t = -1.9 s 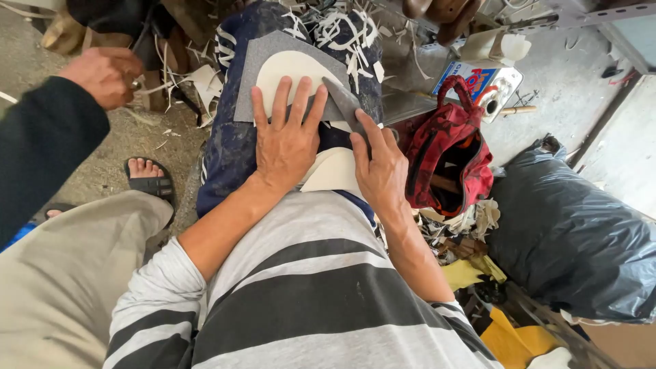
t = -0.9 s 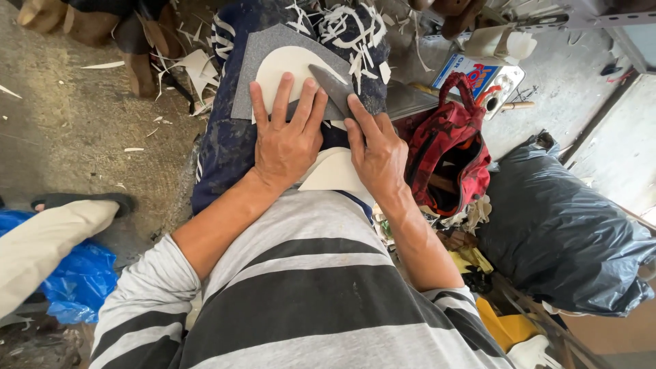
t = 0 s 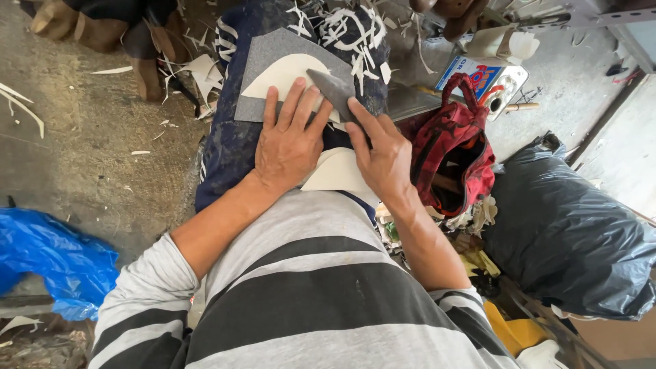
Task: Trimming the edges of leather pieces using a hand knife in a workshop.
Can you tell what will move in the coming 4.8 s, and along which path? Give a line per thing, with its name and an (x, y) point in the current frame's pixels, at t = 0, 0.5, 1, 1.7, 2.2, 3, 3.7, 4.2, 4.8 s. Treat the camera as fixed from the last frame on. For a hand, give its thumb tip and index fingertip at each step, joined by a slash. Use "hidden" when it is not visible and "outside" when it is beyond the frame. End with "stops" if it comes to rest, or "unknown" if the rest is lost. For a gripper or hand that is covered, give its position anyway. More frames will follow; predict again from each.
steel hand knife: (336, 92) (330, 83) (336, 90) (349, 74) (327, 87) (367, 17) (368, 98) (353, 111) (337, 102)
cream half-moon leather piece: (289, 75) (284, 73) (290, 74) (304, 76) (299, 77) (310, 87) (285, 67) stops
left hand: (319, 122)/(331, 98) (315, 120)/(327, 95) (320, 125)/(326, 96) (314, 121)/(327, 100) (313, 121)/(328, 100) (311, 131)/(320, 113) (311, 125)/(322, 94) (299, 115)/(322, 95) (310, 111)/(322, 97)
right hand: (349, 126)/(350, 103) (343, 115)/(341, 93) (347, 122)/(347, 99) (355, 107)/(355, 81) (341, 120)/(340, 97) (374, 59)/(381, 29) (376, 133)/(383, 106) (365, 143)/(369, 119) (351, 128)/(355, 107)

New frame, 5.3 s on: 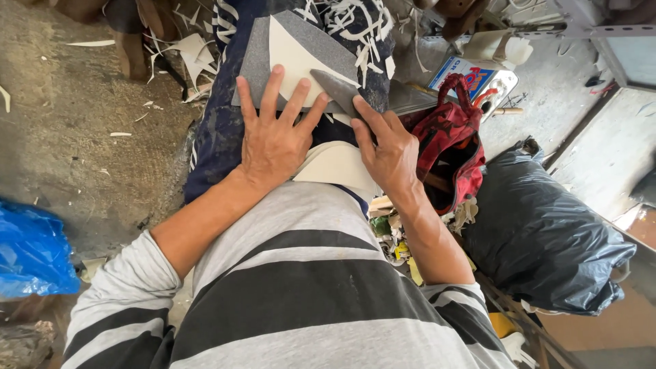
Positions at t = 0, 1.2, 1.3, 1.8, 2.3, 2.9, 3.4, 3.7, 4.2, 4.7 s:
steel hand knife: (340, 92) (317, 78) (317, 78) (300, 35) (408, 61) (439, 72) (450, 74) (444, 97) (432, 115) (427, 111)
cream half-moon leather piece: (297, 62) (306, 75) (305, 76) (301, 73) (318, 83) outside hidden hidden hidden hidden
left hand: (308, 115)/(327, 94) (310, 116)/(324, 98) (310, 117)/(323, 98) (313, 116)/(324, 102) (309, 107)/(323, 94) outside outside (347, 179)/(359, 152) (340, 193)/(354, 155) (339, 186)/(348, 143)
right hand: (357, 122)/(354, 100) (335, 105)/(331, 84) (334, 105)/(330, 83) (327, 66)/(330, 39) (405, 106)/(418, 82) (437, 105)/(441, 85) (449, 110)/(451, 89) (439, 133)/(443, 112) (428, 150)/(435, 128) (424, 147)/(430, 127)

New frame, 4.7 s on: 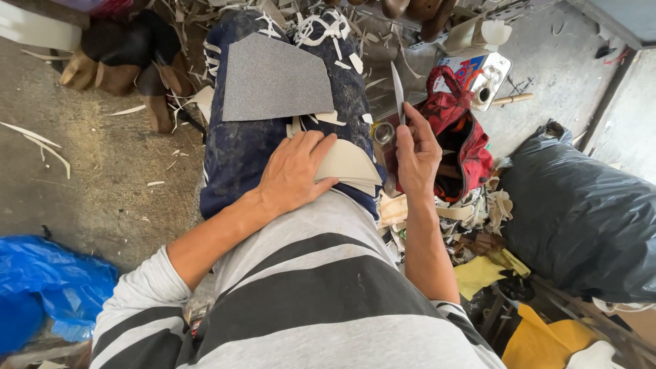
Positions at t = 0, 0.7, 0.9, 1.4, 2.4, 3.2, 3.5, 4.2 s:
steel hand knife: (399, 94) (375, 91) (342, 93) (322, 95) (302, 80) (305, 80) (308, 37) (313, 48)
cream half-moon leather piece: (341, 162) (272, 78) (274, 74) (277, 76) (273, 79) (270, 81) (276, 80) (282, 78)
left hand: (335, 181)/(335, 138) (282, 110)/(246, 53) (307, 125)/(294, 83) (292, 110)/(299, 81) (294, 108)/(299, 86) (293, 110)/(300, 89) (310, 120)/(299, 91) (305, 120)/(299, 86)
right hand: (404, 127)/(407, 109) (383, 122)/(386, 100) (351, 124)/(355, 100) (333, 124)/(336, 103) (320, 105)/(319, 83) (322, 109)/(322, 86) (325, 68)/(326, 44) (328, 81)/(330, 56)

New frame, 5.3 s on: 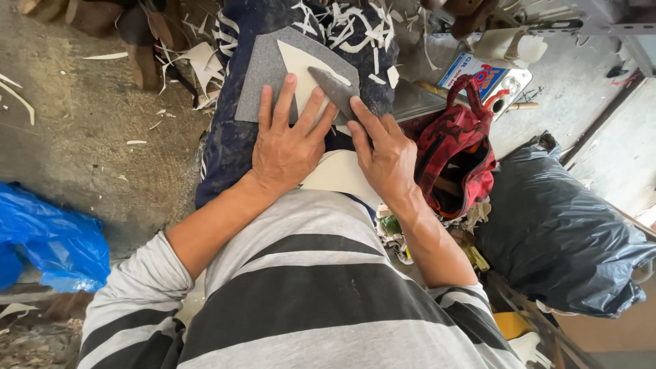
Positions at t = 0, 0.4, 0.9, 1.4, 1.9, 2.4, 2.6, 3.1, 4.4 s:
steel hand knife: (337, 92) (328, 83) (313, 73) (362, 106) (435, 82) (358, 114) (359, 115) (345, 105) (337, 98)
cream half-moon leather piece: (305, 74) (302, 77) (304, 81) (317, 113) (305, 94) (290, 70) (289, 69) (288, 68) (312, 87)
left hand: (322, 124)/(337, 102) (320, 123)/(334, 102) (321, 124)/(334, 105) (304, 133)/(304, 134) (294, 113)/(305, 102) (321, 132)/(329, 101) (317, 128)/(326, 99) (312, 118)/(325, 100) (318, 132)/(334, 109)
right hand: (353, 124)/(352, 103) (347, 114)/(343, 93) (336, 101)/(331, 79) (374, 134)/(379, 106) (436, 118)/(436, 94) (372, 145)/(377, 121) (374, 146)/(377, 123) (361, 134)/(365, 112) (357, 125)/(354, 105)

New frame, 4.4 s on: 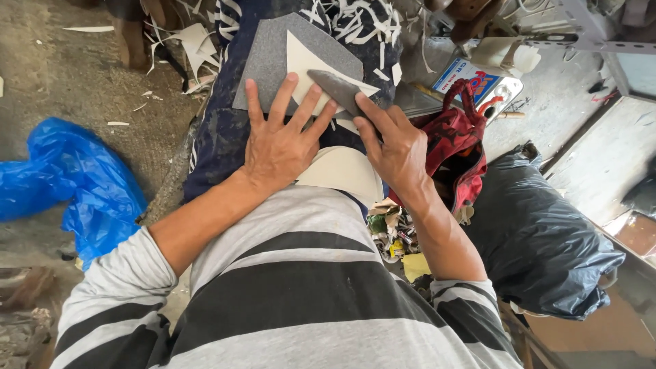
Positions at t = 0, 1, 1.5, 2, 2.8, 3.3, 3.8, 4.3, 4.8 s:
steel hand knife: (340, 90) (442, 22) (443, 65) (450, 75) (436, 118) (389, 120) (356, 110) (345, 97) (334, 85)
cream half-moon leather piece: (315, 76) (323, 94) hidden hidden hidden hidden hidden hidden hidden
cream half-moon leather piece: (340, 170) (340, 170) (340, 170) (340, 170) (344, 163) (299, 64) (295, 59) stops
left hand: (318, 123)/(336, 101) (314, 106)/(335, 85) unknown
right hand: (359, 120)/(357, 98) (437, 65)/(449, 39) (439, 104)/(446, 84) (442, 115)/(455, 95) (429, 154)/(439, 134) (387, 155)/(400, 132) (363, 145)/(370, 123) (355, 132)/(362, 111) (347, 119)/(354, 96)

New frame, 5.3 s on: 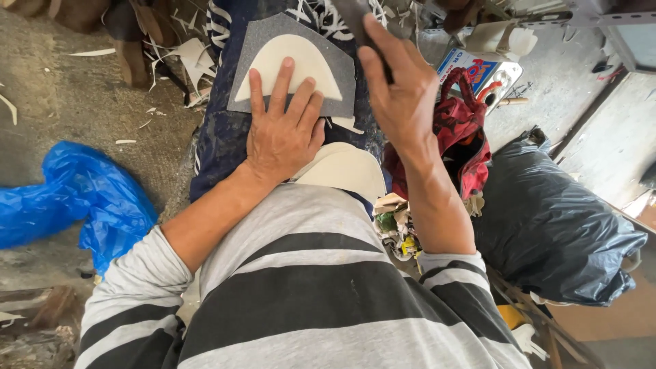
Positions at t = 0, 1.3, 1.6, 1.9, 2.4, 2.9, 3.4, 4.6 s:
steel hand knife: (358, 18) (332, 80) (322, 33) (334, 84) (323, 73) (305, 60) hidden (354, 99)
cream half-moon leather piece: (289, 66) (285, 59) (300, 65) (297, 61) (296, 65) (296, 64) (324, 94) (282, 58)
left hand: (323, 117)/(319, 95) (318, 111)/(327, 87) (322, 115)/(328, 97) (316, 116)/(331, 90) (313, 109)/(327, 92) (316, 110)/(326, 92) (328, 128)/(328, 120) (311, 108)/(324, 84)
right hand: (365, 51)/(374, 22) (347, 116)/(351, 92) (339, 73)/(344, 44) (349, 118)/(349, 96) (341, 107)/(346, 82) (330, 90)/(330, 66) (405, 47)/(445, 1) (370, 129)/(374, 107)

